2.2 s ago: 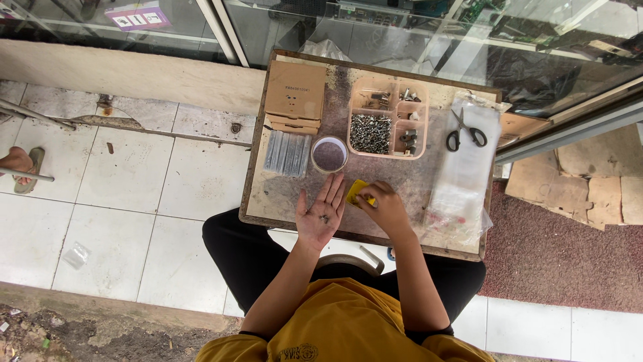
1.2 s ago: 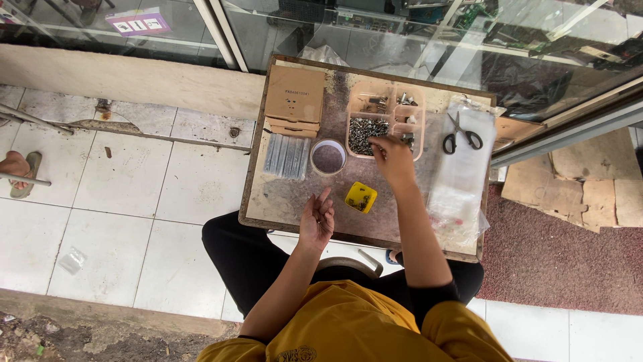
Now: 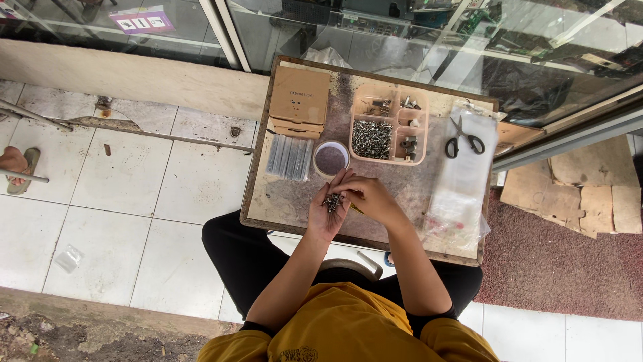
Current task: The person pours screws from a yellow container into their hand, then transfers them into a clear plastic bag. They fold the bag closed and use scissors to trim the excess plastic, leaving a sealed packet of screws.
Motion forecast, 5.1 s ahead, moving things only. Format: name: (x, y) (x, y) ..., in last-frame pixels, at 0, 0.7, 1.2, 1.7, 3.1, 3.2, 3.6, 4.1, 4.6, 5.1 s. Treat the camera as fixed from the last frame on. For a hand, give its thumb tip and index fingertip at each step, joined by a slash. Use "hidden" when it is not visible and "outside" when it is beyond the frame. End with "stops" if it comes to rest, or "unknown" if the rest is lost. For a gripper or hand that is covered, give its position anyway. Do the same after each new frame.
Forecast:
handful of small metal screws: (332, 202) (334, 211) (337, 212) (338, 213) (331, 215) (328, 212) (332, 216) stops
left hand: (329, 182)/(343, 169) (329, 191)/(348, 177) (333, 193)/(353, 181) (333, 194)/(354, 182) (325, 195)/(345, 182) (321, 193)/(340, 178) (324, 196)/(344, 186) stops
right hand: (343, 193)/(333, 189) (346, 204)/(341, 197) (350, 209)/(347, 205) (352, 205)/(349, 201) (356, 200)/(355, 195) (365, 197)/(364, 192) (341, 210)/(341, 207) (342, 205)/(345, 202) (343, 210)/(348, 207) (361, 200)/(363, 197)

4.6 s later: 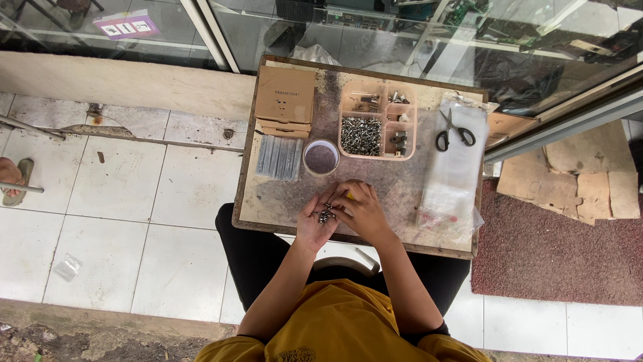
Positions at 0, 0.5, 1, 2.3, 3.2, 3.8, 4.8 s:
right hand: (334, 209)/(339, 205) (353, 198)/(354, 195) (329, 208)/(330, 207) (338, 210)/(336, 204) (352, 201)/(350, 196) (335, 208)/(338, 206) (355, 192)/(357, 193)

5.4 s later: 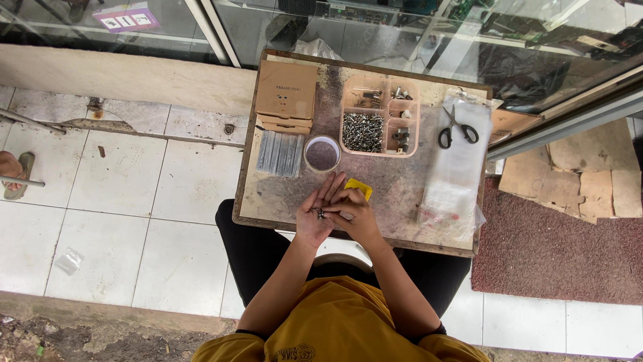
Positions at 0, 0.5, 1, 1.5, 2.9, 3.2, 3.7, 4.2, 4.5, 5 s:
right hand: (325, 214)/(326, 209) (331, 208)/(327, 204) (332, 210)/(331, 206) (325, 217)/(327, 209) (331, 217)/(332, 211) (331, 215)/(332, 209) (347, 198)/(346, 190) (323, 210)/(326, 208) (356, 191)/(358, 190) (326, 211)/(325, 207)

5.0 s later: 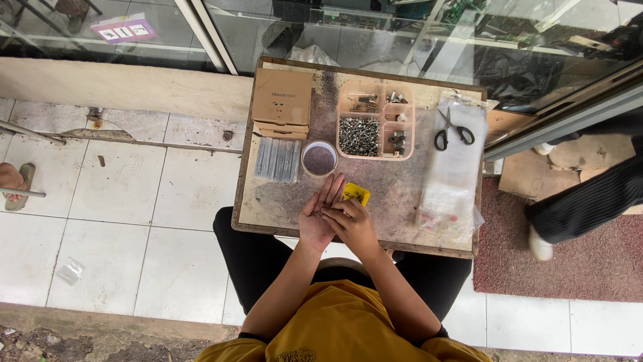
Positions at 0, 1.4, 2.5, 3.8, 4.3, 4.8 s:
handful of small metal screws: hidden hidden (366, 137) (328, 203) (324, 202) (334, 207)
left hand: (316, 194)/(332, 175) (307, 193)/(325, 204) (318, 194)/(333, 183) (317, 192)/(332, 178) (315, 199)/(328, 177) (334, 202)/(332, 184)
right hand: (325, 215)/(324, 211) (358, 151)/(355, 139) (362, 141)/(359, 134) (352, 183)/(348, 177) (351, 190)/(348, 181) (338, 210)/(339, 205)

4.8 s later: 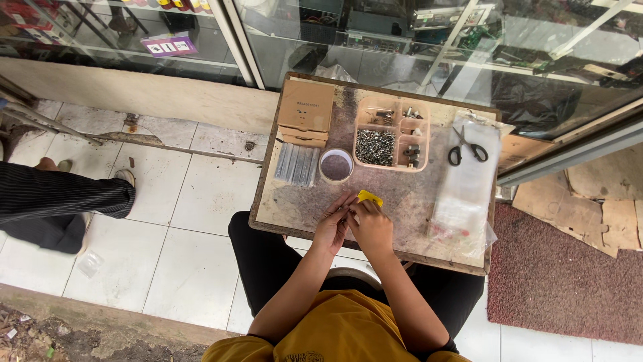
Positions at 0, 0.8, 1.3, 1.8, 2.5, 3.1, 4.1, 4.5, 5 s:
handful of small metal screws: (348, 214) (340, 215) (334, 215) (339, 214) (334, 215) (335, 213) (326, 210) (334, 213) (339, 217)
left hand: (347, 209)/(347, 192) (345, 206)/(344, 192) (337, 203)/(340, 190) (339, 203)/(347, 190) (335, 203)/(342, 190) (335, 203)/(343, 189) (323, 199)/(334, 186) (329, 201)/(342, 188) (335, 204)/(346, 194)
right hand: (351, 216)/(352, 211) (360, 202)/(359, 199) (362, 204)/(362, 200) (342, 219)/(342, 214) (342, 221)/(339, 217) (343, 218)/(343, 212) (372, 199)/(367, 193) (342, 209)/(341, 206) (342, 210)/(345, 209)

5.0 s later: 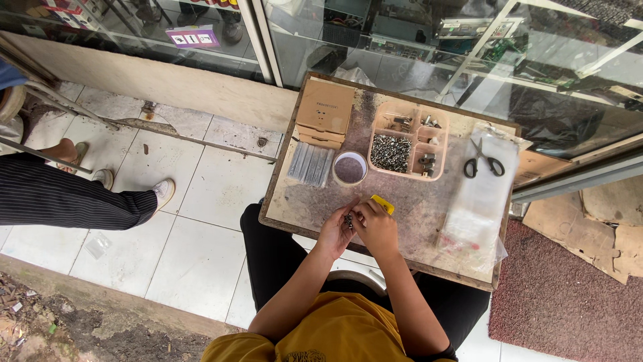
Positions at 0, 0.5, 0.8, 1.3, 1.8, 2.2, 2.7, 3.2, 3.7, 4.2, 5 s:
clear plastic bag: hidden hidden hidden hidden hidden hidden (471, 225) (455, 216) (453, 221) (421, 200) (372, 206)
left hand: (345, 207)/(357, 198) (340, 203)/(348, 209) (354, 207)/(367, 217) (368, 232)/(388, 227) (329, 220)/(342, 210) (349, 224)/(352, 211) (366, 223)/(371, 213) (439, 215)/(448, 198) (447, 202)/(447, 202) (411, 186)/(405, 184) (342, 173)/(347, 173)
right hand: (353, 214)/(356, 213) (377, 204)/(379, 201) (368, 215)/(358, 209) (367, 206)/(361, 211) (388, 153)/(393, 168) (397, 163)/(389, 151) (463, 228)/(467, 216) (455, 204)/(461, 193) (477, 206)/(476, 191) (463, 233)/(444, 186) (408, 226)/(404, 226)

